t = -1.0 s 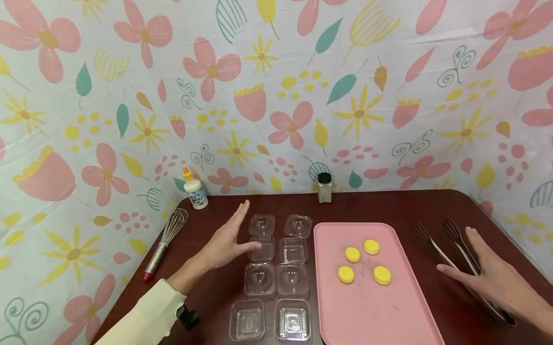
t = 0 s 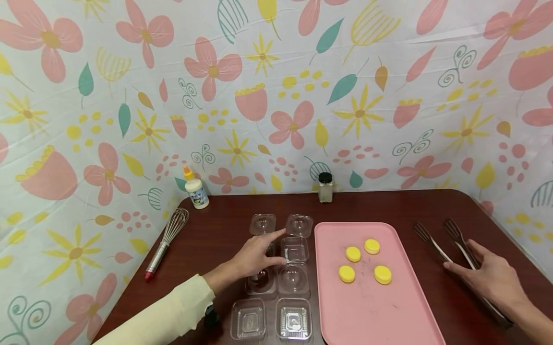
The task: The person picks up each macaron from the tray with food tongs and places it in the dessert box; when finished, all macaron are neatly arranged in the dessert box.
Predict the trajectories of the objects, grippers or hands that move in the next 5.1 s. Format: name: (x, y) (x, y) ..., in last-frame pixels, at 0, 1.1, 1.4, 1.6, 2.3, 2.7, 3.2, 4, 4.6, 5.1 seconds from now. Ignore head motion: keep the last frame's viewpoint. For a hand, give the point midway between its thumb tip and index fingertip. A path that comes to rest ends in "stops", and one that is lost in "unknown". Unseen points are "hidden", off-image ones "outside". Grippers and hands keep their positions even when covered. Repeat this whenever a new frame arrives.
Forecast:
metal food tongs: (458, 261) (459, 260) (457, 258) (453, 254) (425, 248) (414, 256) (413, 258) (413, 258) (409, 252) (381, 239)
yellow macaron: (372, 246) (372, 246) (372, 246) (372, 246) (372, 246) (372, 246) (372, 246) (372, 245) (368, 239) (341, 229)
right hand: (469, 249) (467, 250) (465, 247) (461, 246) (430, 246) (420, 256) (419, 260) (417, 260) (414, 253) (387, 241)

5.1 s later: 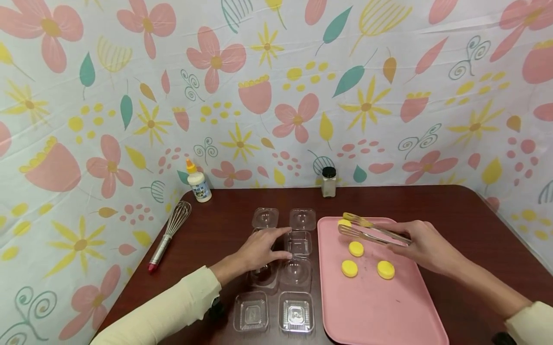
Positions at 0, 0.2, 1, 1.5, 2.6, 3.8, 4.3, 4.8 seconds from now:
metal food tongs: (385, 236) (369, 235) (331, 242) (331, 242) (346, 236) (402, 250) (404, 255) (402, 255)
yellow macaron: (345, 225) (328, 226) (297, 241) (297, 241) (299, 245) stops
right hand: (392, 237) (372, 237) (336, 245) (335, 244) (347, 235) (403, 252) (405, 258) (403, 260)

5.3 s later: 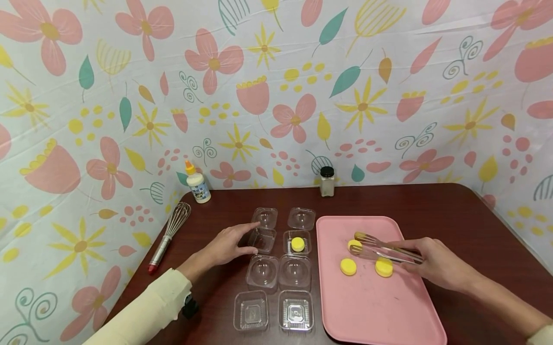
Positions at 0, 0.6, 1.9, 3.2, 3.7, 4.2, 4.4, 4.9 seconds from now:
metal food tongs: (399, 253) (400, 253) (354, 231) (295, 235) (294, 235) (307, 231) (319, 232) (362, 241)
yellow macaron: (354, 246) (355, 245) (313, 228) (261, 238) stops
right hand: (401, 257) (401, 257) (357, 232) (299, 234) (299, 234) (313, 232) (324, 233) (355, 244)

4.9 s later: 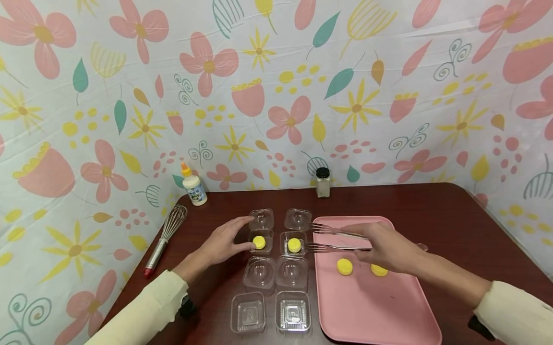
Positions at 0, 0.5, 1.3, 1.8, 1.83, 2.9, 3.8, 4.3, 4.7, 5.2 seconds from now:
metal food tongs: (357, 241) (401, 246) (430, 271) (431, 273) (431, 272) (432, 272) (389, 272) (359, 293) (349, 300) (343, 300)
yellow macaron: (379, 269) (379, 269) (379, 269) (379, 269) (379, 269) (378, 264) (332, 269) (306, 296) (296, 306) (292, 307)
left hand: (263, 232) (271, 238) (297, 300) (298, 308) stops
right hand: (351, 243) (402, 251) (431, 273) (431, 275) (431, 275) (432, 274) (387, 274) (357, 293) (345, 304) (339, 304)

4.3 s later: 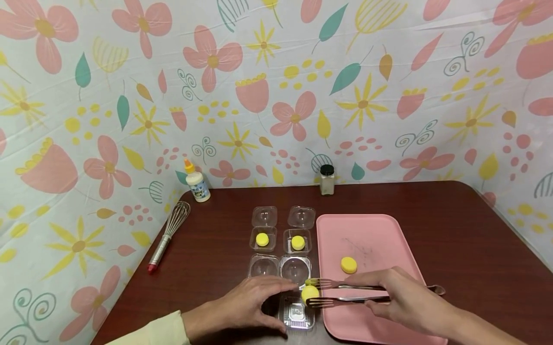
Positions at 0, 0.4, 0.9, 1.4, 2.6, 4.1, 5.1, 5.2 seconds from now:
metal food tongs: (365, 293) (354, 300) (348, 300) (348, 300) (381, 272) (402, 268) (400, 266) (398, 265)
yellow macaron: (310, 295) (300, 305) (296, 306) stops
left hand: (302, 309) (302, 309) (302, 308) (302, 308) (298, 304) (258, 309) stops
right hand: (362, 293) (350, 303) (344, 304) (344, 305) (378, 273) (402, 271) (399, 269) (397, 268)

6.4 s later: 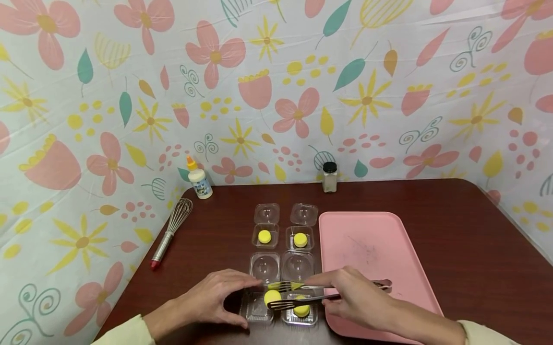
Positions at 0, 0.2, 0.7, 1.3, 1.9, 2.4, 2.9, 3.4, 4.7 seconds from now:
metal food tongs: (321, 292) (311, 292) (300, 296) (299, 296) (306, 292) (333, 277) (402, 243) (450, 237) (464, 249)
yellow macaron: (272, 299) (264, 301) (256, 303) (255, 305) (262, 306) stops
right hand: (323, 292) (314, 292) (302, 297) (299, 296) (307, 292) (332, 276) (401, 241) (452, 231) (472, 240)

